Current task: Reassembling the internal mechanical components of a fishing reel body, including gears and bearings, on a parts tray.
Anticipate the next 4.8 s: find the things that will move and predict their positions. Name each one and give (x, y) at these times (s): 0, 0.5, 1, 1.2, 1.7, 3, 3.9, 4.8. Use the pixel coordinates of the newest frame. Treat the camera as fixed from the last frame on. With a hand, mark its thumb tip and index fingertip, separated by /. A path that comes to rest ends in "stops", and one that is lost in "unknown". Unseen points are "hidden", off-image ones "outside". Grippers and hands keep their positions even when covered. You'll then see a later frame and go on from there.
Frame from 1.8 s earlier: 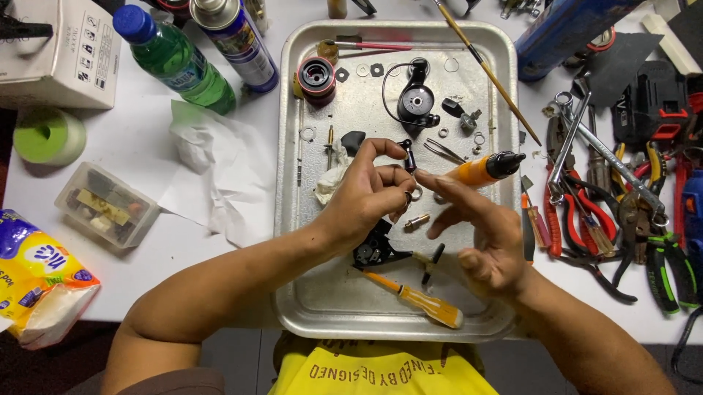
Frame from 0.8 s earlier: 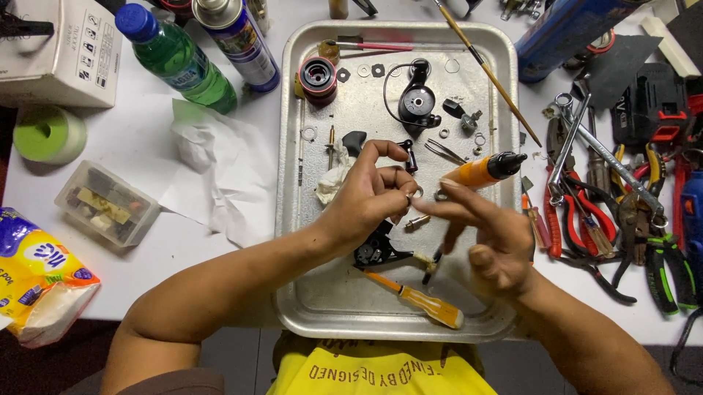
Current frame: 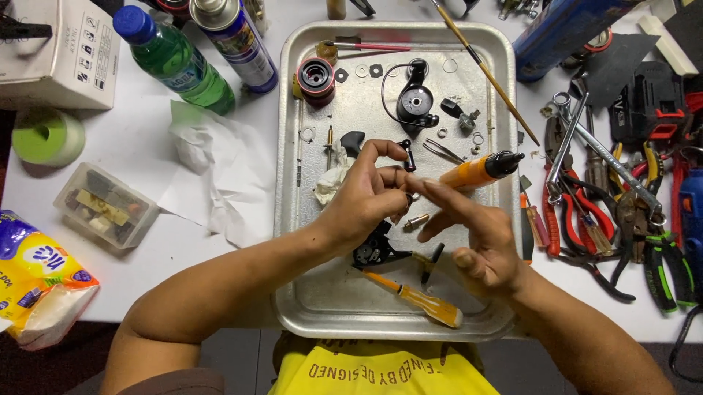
right hand: (467, 260)/(432, 183) (494, 258)/(447, 191) (471, 266)/(431, 193) (465, 267)/(435, 185) (497, 259)/(445, 197) (479, 263)/(435, 198) (490, 255)/(448, 193) (459, 258)/(433, 182)

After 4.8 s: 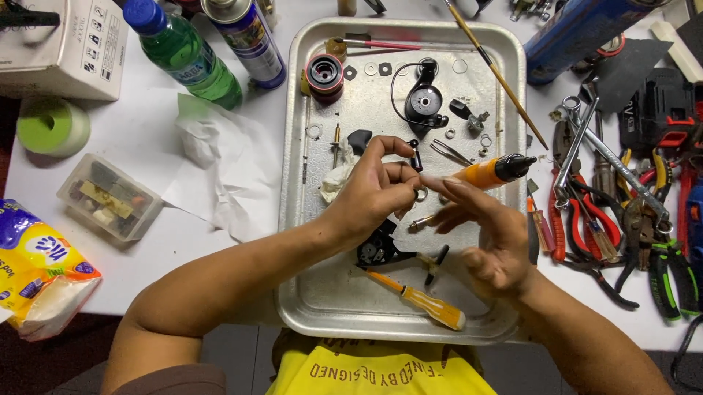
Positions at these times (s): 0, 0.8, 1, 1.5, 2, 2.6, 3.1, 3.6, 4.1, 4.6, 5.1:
right hand: (466, 260)/(440, 183) (481, 256)/(446, 189) (465, 262)/(439, 186) (466, 269)/(439, 186) (496, 258)/(452, 186) (500, 257)/(455, 192) (503, 254)/(454, 185) (482, 268)/(439, 193) (477, 262)/(444, 177) (503, 260)/(454, 186) (488, 272)/(442, 193)

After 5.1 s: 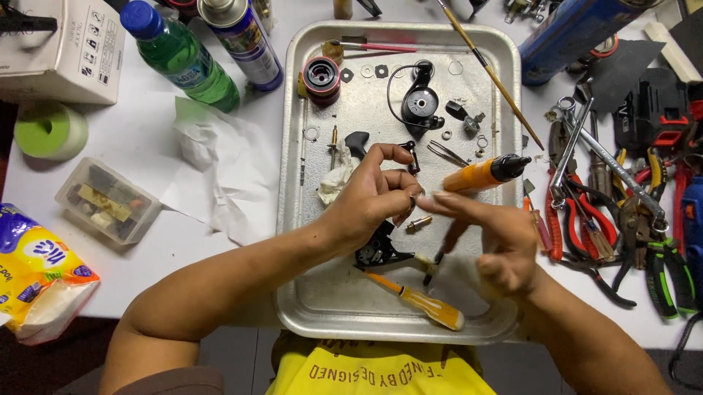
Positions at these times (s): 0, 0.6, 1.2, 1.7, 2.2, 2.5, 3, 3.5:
right hand: (484, 273)/(438, 195) (474, 271)/(436, 190) (490, 257)/(444, 185) (474, 268)/(437, 184) (472, 270)/(443, 184) (471, 268)/(438, 190) (469, 268)/(440, 183) (503, 256)/(457, 195)

